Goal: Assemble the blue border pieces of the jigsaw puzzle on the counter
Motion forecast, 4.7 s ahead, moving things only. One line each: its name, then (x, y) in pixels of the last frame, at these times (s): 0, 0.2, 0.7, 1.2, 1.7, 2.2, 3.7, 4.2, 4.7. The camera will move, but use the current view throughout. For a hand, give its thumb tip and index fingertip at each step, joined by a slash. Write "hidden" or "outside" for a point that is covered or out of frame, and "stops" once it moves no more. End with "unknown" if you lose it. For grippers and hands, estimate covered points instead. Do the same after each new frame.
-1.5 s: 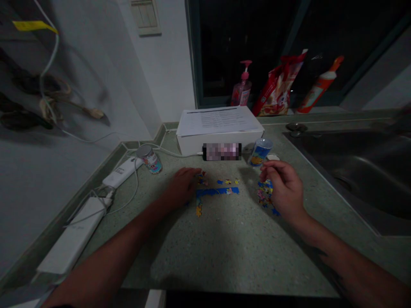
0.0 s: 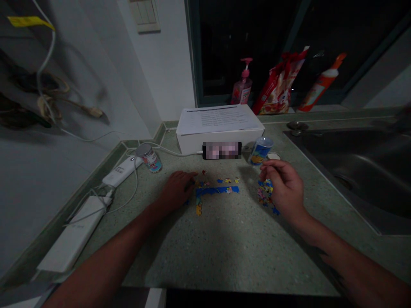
left hand: (191, 185)/(198, 175) (191, 186)/(198, 175) (192, 187)/(201, 176) (189, 189)/(196, 175) (188, 189)/(197, 175) (188, 189)/(197, 176) (196, 211)/(203, 211) (183, 205)/(186, 209) (194, 237)/(202, 223)
right hand: (266, 167)/(263, 164) (266, 167)/(263, 164) (266, 167)/(263, 164) (266, 167)/(264, 164) (266, 167)/(263, 164) (265, 167)/(263, 164) (218, 215)/(212, 215) (212, 228)/(205, 224) (211, 233)/(202, 225)

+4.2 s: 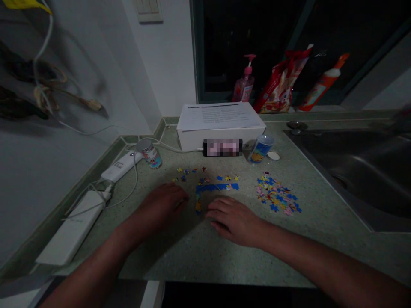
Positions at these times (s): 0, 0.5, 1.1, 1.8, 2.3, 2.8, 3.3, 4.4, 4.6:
left hand: (183, 201)/(186, 205) (193, 233)/(202, 218) (193, 235)/(202, 224) (194, 232)/(203, 221) (193, 232)/(201, 218) (193, 231)/(201, 217) (193, 231)/(200, 216) (163, 217)/(167, 217) (136, 199)/(139, 202)
right hand: (211, 224)/(205, 220) (210, 229)/(201, 221) (211, 230)/(203, 223) (211, 229)/(203, 224) (212, 230)/(203, 224) (212, 230)/(203, 225) (212, 231)/(203, 224) (242, 187)/(234, 182) (273, 165)/(267, 160)

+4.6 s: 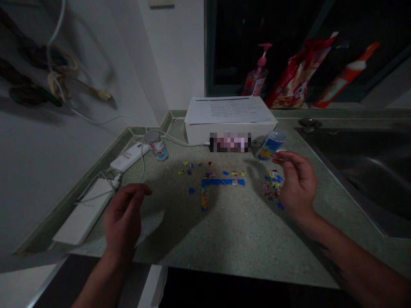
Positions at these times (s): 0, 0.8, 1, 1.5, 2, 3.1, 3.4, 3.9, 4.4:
left hand: (144, 189)/(146, 191) (167, 157)/(167, 160) (170, 159)/(170, 162) (171, 160)/(171, 163) stops
right hand: (284, 162)/(278, 157) (297, 154)/(292, 150) (293, 156)/(288, 152) (287, 158)/(282, 154) (287, 158)/(282, 154) (285, 158)/(279, 154) stops

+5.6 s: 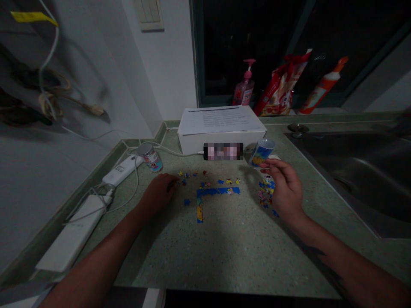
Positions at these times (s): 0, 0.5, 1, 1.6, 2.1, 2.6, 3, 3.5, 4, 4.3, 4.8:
blue-edged puzzle piece: (195, 174) (195, 174) (195, 174) (195, 174) (195, 174) (195, 174) (195, 174) (195, 173) (196, 174) (216, 187) (216, 192)
left hand: (174, 184)/(179, 182) (173, 185)/(181, 182) (176, 185)/(178, 180) (179, 185)/(181, 181) (190, 178)/(196, 169) (194, 174)/(199, 169) (194, 173)/(200, 169) (191, 176)/(197, 175) (193, 174)/(196, 175) (210, 192)/(212, 188) (214, 197)/(215, 191)
right hand: (271, 166)/(266, 162) (271, 166)/(266, 162) (270, 167)/(265, 163) (268, 169)/(263, 164) (265, 170)/(260, 165) (266, 170)/(261, 165) (265, 170)/(259, 166) (264, 171)/(259, 166) (248, 182)/(242, 178) (225, 202)/(219, 192) (222, 205)/(213, 197)

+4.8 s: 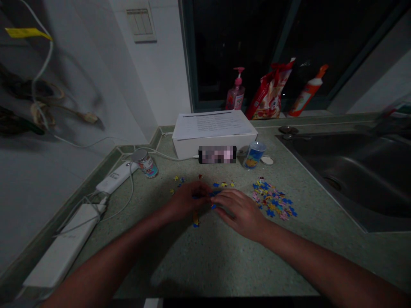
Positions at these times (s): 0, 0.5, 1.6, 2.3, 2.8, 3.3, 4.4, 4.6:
blue-edged puzzle piece: (211, 196) (210, 198) (205, 221) (201, 224) stops
left hand: (209, 200)/(210, 195) (210, 203)/(212, 197) (182, 182)/(182, 180) (188, 192)/(191, 191) (190, 219)/(190, 219) (192, 223)/(192, 223) stops
right hand: (216, 209)/(208, 201) (216, 210)/(208, 203) (208, 221)/(205, 220) (203, 228)/(201, 226) stops

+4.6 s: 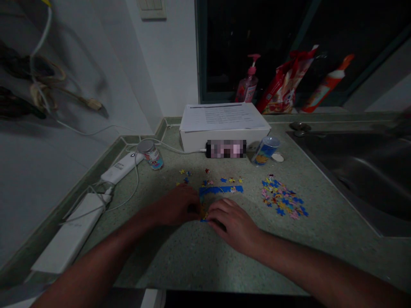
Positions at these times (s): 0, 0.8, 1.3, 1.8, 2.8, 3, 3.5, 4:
left hand: (199, 218)/(197, 217) (200, 216)/(197, 215) (170, 160)/(170, 172) (169, 160)/(170, 170) unknown
right hand: (209, 221)/(206, 221) (211, 220)/(205, 219) (265, 172)/(261, 166) (280, 167)/(275, 158) (281, 167)/(276, 158) (279, 168)/(275, 159) (275, 171)/(270, 161) (272, 170)/(268, 162)

